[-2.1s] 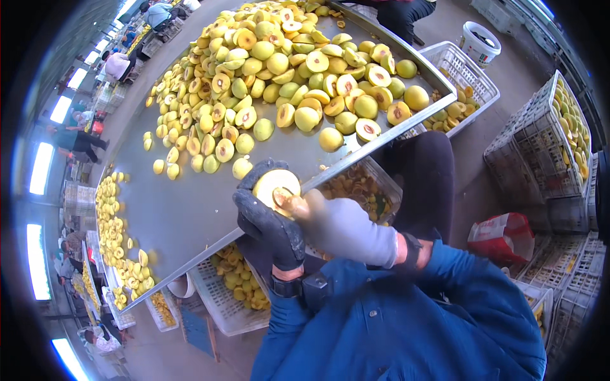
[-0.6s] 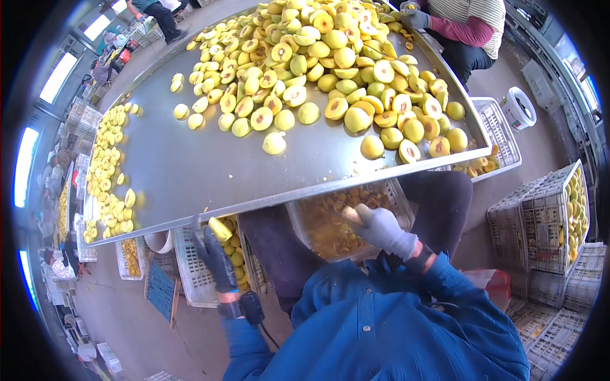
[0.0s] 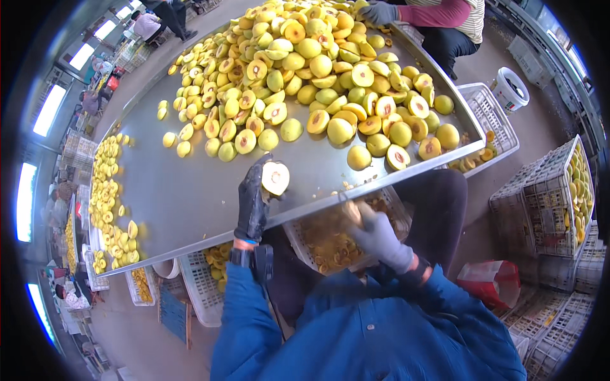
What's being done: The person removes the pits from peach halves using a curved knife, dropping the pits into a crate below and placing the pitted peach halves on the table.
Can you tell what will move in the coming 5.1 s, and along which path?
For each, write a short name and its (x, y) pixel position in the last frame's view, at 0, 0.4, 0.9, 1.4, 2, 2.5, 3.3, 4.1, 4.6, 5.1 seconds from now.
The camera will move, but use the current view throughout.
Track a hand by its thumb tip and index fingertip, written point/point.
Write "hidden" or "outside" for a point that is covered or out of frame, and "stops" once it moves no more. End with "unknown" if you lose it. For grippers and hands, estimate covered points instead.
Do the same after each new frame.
curved pitting knife with wooden handle: (351, 211) (345, 194) (347, 219) (349, 219) (321, 216) (342, 204) (357, 139) (366, 120) (337, 188) (364, 196)
yellow peach half: (274, 178) (317, 208) (313, 218) (312, 207) (315, 210) (336, 194) (286, 195) (287, 195) (327, 197) (320, 191)
left hand: (279, 172)/(275, 155) (300, 203)/(311, 175) (291, 209)/(309, 189) (326, 199)/(319, 177) (284, 201)/(308, 176) (317, 187)/(327, 174) (294, 186)/(285, 176) (296, 189)/(287, 181) (318, 185)/(320, 174) (275, 175)/(313, 162)
right hand: (346, 224)/(352, 210) (329, 208)/(327, 201) (335, 237)/(343, 227) (340, 230)/(349, 215) (333, 230)/(339, 223) (345, 223)/(339, 198) (352, 152)/(362, 145) (358, 130)/(364, 130) (332, 199)/(338, 178) (357, 206)/(367, 186)

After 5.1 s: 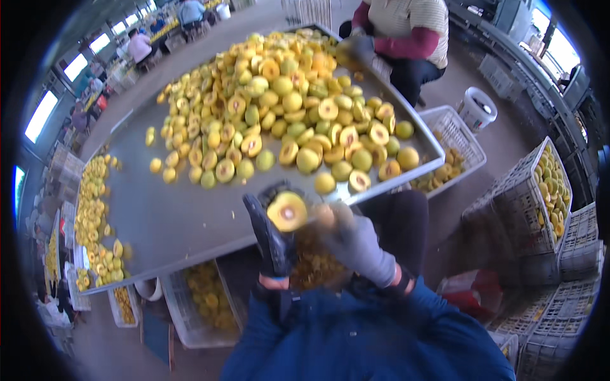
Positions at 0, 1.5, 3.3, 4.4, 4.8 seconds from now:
curved pitting knife with wooden handle: (324, 214) (307, 231) (299, 231) (314, 242) (315, 227)
yellow peach half: (287, 211) (301, 214) (282, 256) (278, 233) (289, 250)
left hand: (249, 198)/(281, 188) (279, 190)/(302, 197) (301, 269)/(282, 230) (262, 249)/(250, 196) (310, 272)/(280, 218)
right hand: (319, 223)/(326, 206) (309, 248)/(309, 237) (295, 240)/(292, 261) (309, 254)/(315, 236) (304, 247)/(305, 249)

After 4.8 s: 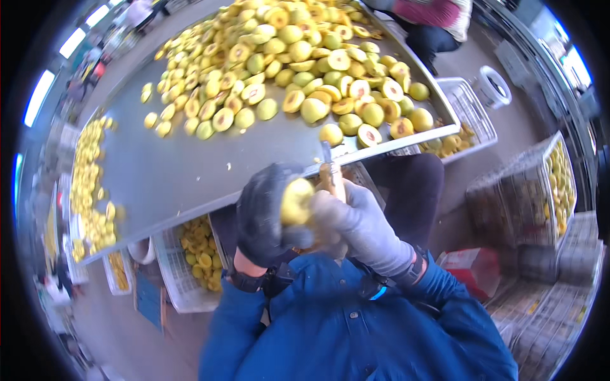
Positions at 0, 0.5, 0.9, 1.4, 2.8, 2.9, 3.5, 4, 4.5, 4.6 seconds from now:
curved pitting knife with wooden handle: (331, 176) (303, 210) (288, 214) (356, 196) (298, 203) (299, 204) (298, 195) (292, 195) (288, 188) (291, 186)
yellow peach half: (297, 201) (265, 231) (248, 247) hidden hidden hidden hidden hidden hidden hidden
yellow peach half: (223, 119) (223, 119) (223, 119) (223, 119) (279, 193) (282, 193) (283, 189) (282, 181) (283, 175) (286, 175)
left hand: (321, 230)/(290, 162) (321, 249)/(278, 199) (255, 246)/(229, 217) (188, 167)/(174, 157) (241, 180)/(271, 159) (240, 181)/(280, 164) (252, 162)/(278, 164) (245, 161)/(282, 155) (248, 158)/(276, 149) (256, 154)/(279, 151)
right hand: (317, 198)/(315, 202) (308, 225)/(300, 229) (292, 231)/(291, 233) (349, 204)/(356, 197) (302, 214)/(311, 207) (304, 217)/(311, 210) (310, 203)/(312, 195) (295, 212)/(304, 197) (300, 198)/(306, 189) (307, 199)/(311, 188)

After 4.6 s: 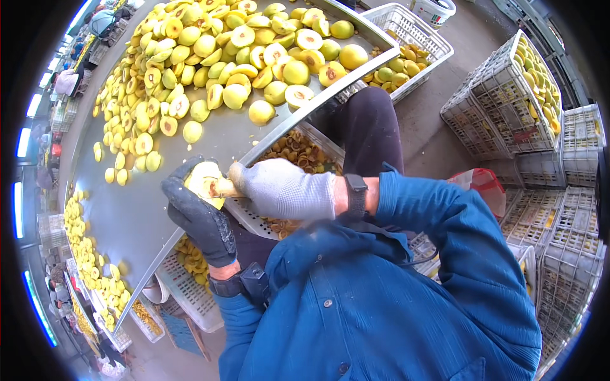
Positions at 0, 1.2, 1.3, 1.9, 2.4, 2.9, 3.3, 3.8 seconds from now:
curved pitting knife with wooden handle: (224, 188) (239, 186) (239, 186) (250, 196) (251, 202) (252, 205) (284, 188) (305, 190)
yellow peach half: (204, 184) (210, 186) (213, 186) (223, 186) (226, 190) (213, 198) (191, 225) hidden
left hand: (165, 182)/(194, 162) (167, 183)/(212, 156) (172, 175)/(216, 155) (188, 180)/(226, 162) (181, 179)/(227, 165) (176, 193)/(204, 172) (166, 233)/(180, 206) (164, 146)/(149, 145)
right hand: (245, 193)/(245, 180) (256, 187)/(257, 181) (257, 184)/(258, 177) (257, 215)/(257, 211) (254, 218)/(259, 206) (257, 218)/(251, 204) (286, 195)/(290, 185) (305, 198)/(307, 187)

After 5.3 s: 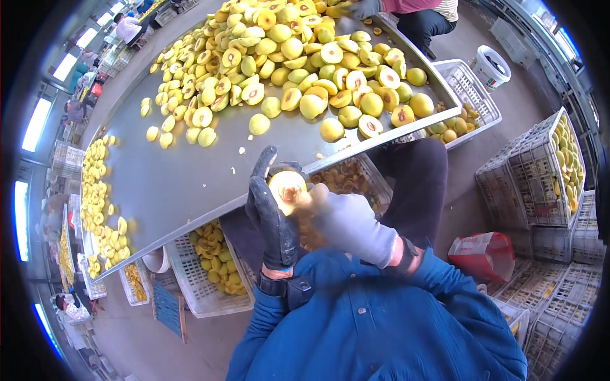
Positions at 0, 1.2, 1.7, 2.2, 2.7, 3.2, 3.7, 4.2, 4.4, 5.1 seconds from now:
curved pitting knife with wooden handle: (303, 200) (311, 213) (343, 192) (346, 208) (292, 181) (295, 186) (295, 172) (302, 183) (300, 182) (309, 202)
yellow peach half: (287, 191) (285, 185) (195, 219) (148, 201) stops
yellow peach half: (258, 124) (258, 124) (258, 124) (259, 124) (260, 166) (279, 174) (286, 160) (284, 170) (285, 170) (301, 182)
left hand: (280, 181)/(272, 152) (246, 163)/(287, 150) (175, 216)/(178, 206) (266, 121)/(255, 111) (237, 154)/(259, 137) (240, 164)/(274, 146) (254, 148)/(277, 135) (246, 155)/(283, 142) (249, 156)/(285, 145) (260, 156)/(299, 157)
right hand: (311, 214)/(318, 204) (308, 223)/(310, 215) (345, 199)/(351, 190) (341, 218)/(347, 209) (298, 195)/(307, 183) (311, 195)/(314, 190) (307, 190)/(307, 177) (307, 203)/(319, 186) (310, 203)/(320, 187) (309, 220)/(309, 221)

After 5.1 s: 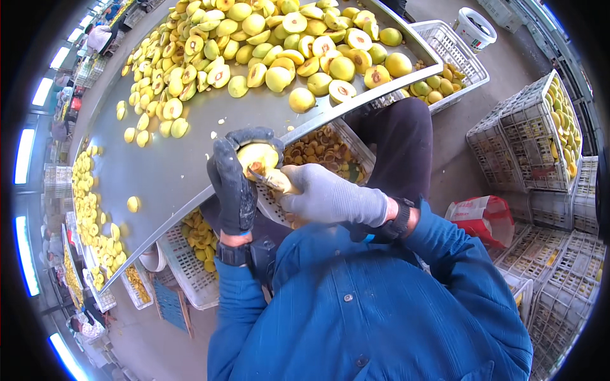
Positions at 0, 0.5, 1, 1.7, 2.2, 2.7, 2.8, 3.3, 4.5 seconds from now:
curved pitting knife with wooden handle: (275, 180) (274, 187) (332, 167) hidden hidden hidden hidden hidden hidden
yellow peach half: (133, 204) (133, 204) (133, 204) (132, 210) (94, 156) (130, 191) (139, 237) hidden hidden
yellow peach half: (257, 159) (254, 160) (211, 203) hidden hidden hidden hidden hidden hidden
left hand: (210, 139)/(257, 133) (212, 134)/(255, 129) (185, 209)/(202, 187) (137, 208)/(124, 213) (91, 164)/(82, 173) (135, 196)/(118, 195) (149, 234)/(135, 233) (147, 201)/(128, 203) (134, 126)/(130, 126)
right hand: (277, 199)/(279, 200) (276, 205)/(273, 201) (329, 170)/(339, 166) (350, 186)/(351, 183) (357, 183)/(361, 180) (344, 187)/(347, 184) (342, 191)/(345, 188) (339, 199)/(338, 192) (327, 180)/(331, 178)

